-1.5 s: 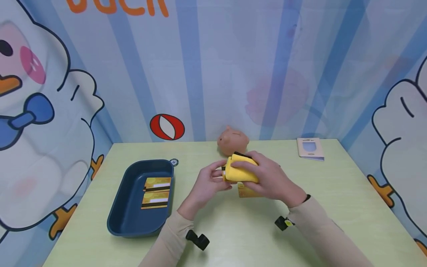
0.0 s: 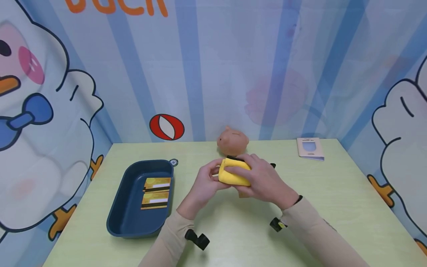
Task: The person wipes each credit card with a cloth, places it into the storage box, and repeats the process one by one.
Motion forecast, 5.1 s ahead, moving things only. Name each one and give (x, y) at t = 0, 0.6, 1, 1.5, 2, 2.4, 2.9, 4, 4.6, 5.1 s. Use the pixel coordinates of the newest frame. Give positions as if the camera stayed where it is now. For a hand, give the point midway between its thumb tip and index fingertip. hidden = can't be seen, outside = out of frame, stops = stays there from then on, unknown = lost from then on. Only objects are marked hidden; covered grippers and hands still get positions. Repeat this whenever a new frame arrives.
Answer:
yellow cloth with black trim: (235, 172) (241, 170) (247, 170) (252, 169) (254, 169) (256, 169) (259, 170) (264, 171) stops
gold credit card: hidden (229, 170) (228, 170) (226, 169) (226, 168) (224, 170) (213, 169) (166, 165) (150, 179) (151, 196)
left hand: (229, 167) (224, 164) (223, 163) (220, 161) (219, 162) (217, 163) (207, 163) (163, 161) (149, 174) (149, 188)
right hand: (228, 175) (235, 173) (239, 172) (244, 171) (245, 171) (247, 171) (249, 173) (255, 174) stops

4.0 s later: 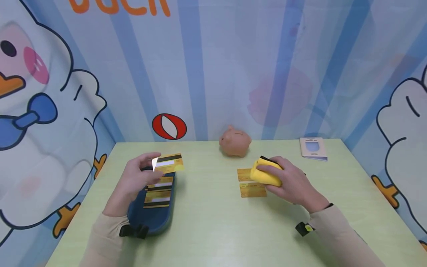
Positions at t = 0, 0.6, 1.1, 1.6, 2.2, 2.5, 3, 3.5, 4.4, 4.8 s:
gold credit card: (168, 164) (153, 178) (154, 196) (156, 199) stops
left hand: (166, 160) (152, 174) (151, 187) (154, 192) (155, 186) (154, 185) (161, 175) (197, 167) (241, 183) (242, 183)

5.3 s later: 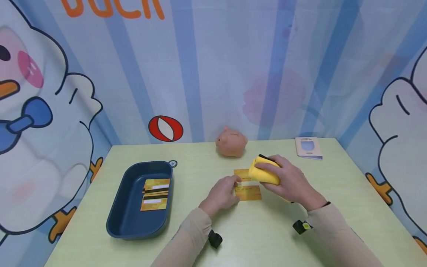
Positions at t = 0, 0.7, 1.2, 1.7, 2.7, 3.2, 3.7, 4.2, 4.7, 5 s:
yellow cloth with black trim: (264, 171) (261, 171) (261, 171) (253, 170) (234, 170) (237, 171) (248, 170) (254, 170) stops
gold credit card: (248, 193) (247, 194) (243, 190) (237, 179) (233, 175) (230, 172) (228, 170) stops
left hand: (238, 185) (236, 188) (234, 184) (229, 174) (232, 170) (227, 168) (223, 166) (222, 166) (220, 164) (218, 166)
right hand: (255, 172) (252, 172) (251, 173) (245, 172) (227, 174) (231, 173) (240, 172) (245, 173) stops

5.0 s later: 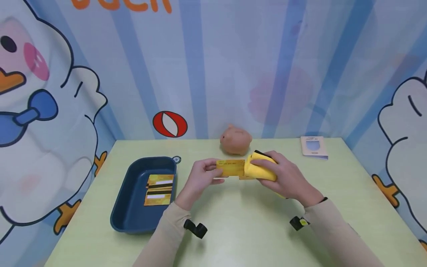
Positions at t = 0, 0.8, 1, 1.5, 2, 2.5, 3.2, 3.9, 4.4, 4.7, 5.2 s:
yellow cloth with black trim: (260, 166) (261, 164) (261, 165) (261, 164) (251, 163) (237, 165) (235, 166) (242, 167) (250, 167) (253, 167) (257, 169)
gold credit card: (230, 168) (234, 167) (234, 166) (234, 166) (233, 168) hidden hidden (230, 168) (226, 167) (224, 168) (214, 169)
left hand: (222, 163) (226, 162) (227, 162) (228, 164) (227, 162) (234, 164) (232, 163) (224, 162) (220, 160) (218, 162) (208, 161)
right hand: (250, 169) (251, 167) (251, 167) (252, 165) (243, 165) (230, 169) (227, 170) (234, 170) (240, 171) (243, 170) (247, 171)

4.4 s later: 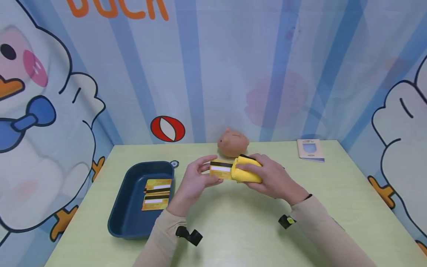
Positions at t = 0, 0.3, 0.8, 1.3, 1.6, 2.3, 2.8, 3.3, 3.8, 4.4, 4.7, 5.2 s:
yellow cloth with black trim: (248, 170) (250, 170) (254, 171) (259, 173) (261, 173) (263, 174) (262, 173) (263, 173) (265, 173) (263, 172) stops
gold credit card: (223, 170) (221, 171) (211, 172) (184, 169) (167, 174) (146, 208) (150, 221) stops
left hand: (217, 163) (216, 165) (206, 164) (180, 162) (165, 166) (146, 194) (152, 202) (154, 203) (153, 203) (194, 185) (226, 191) (235, 174)
right hand: (237, 174) (240, 173) (244, 174) (248, 175) (250, 175) (252, 176) stops

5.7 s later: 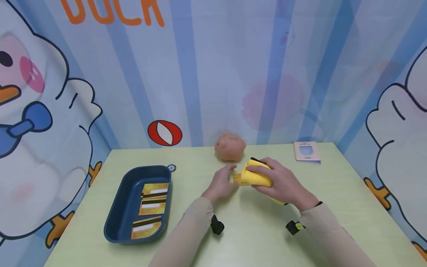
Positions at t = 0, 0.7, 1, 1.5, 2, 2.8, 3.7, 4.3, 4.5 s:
yellow cloth with black trim: (257, 174) (257, 175) (255, 175) (254, 175) (254, 176) (243, 174) (232, 176) (234, 172) (236, 172)
gold credit card: (244, 179) (242, 182) (240, 184) (238, 187) (236, 185) (232, 179) (229, 175) (227, 172) (227, 171)
left hand: (235, 171) (234, 174) (233, 177) (230, 184) (227, 180) (226, 173) (229, 172) (223, 167) (222, 167)
right hand: (247, 175) (247, 176) (245, 176) (244, 177) (243, 177) (233, 176) (225, 179) (228, 174) (230, 174)

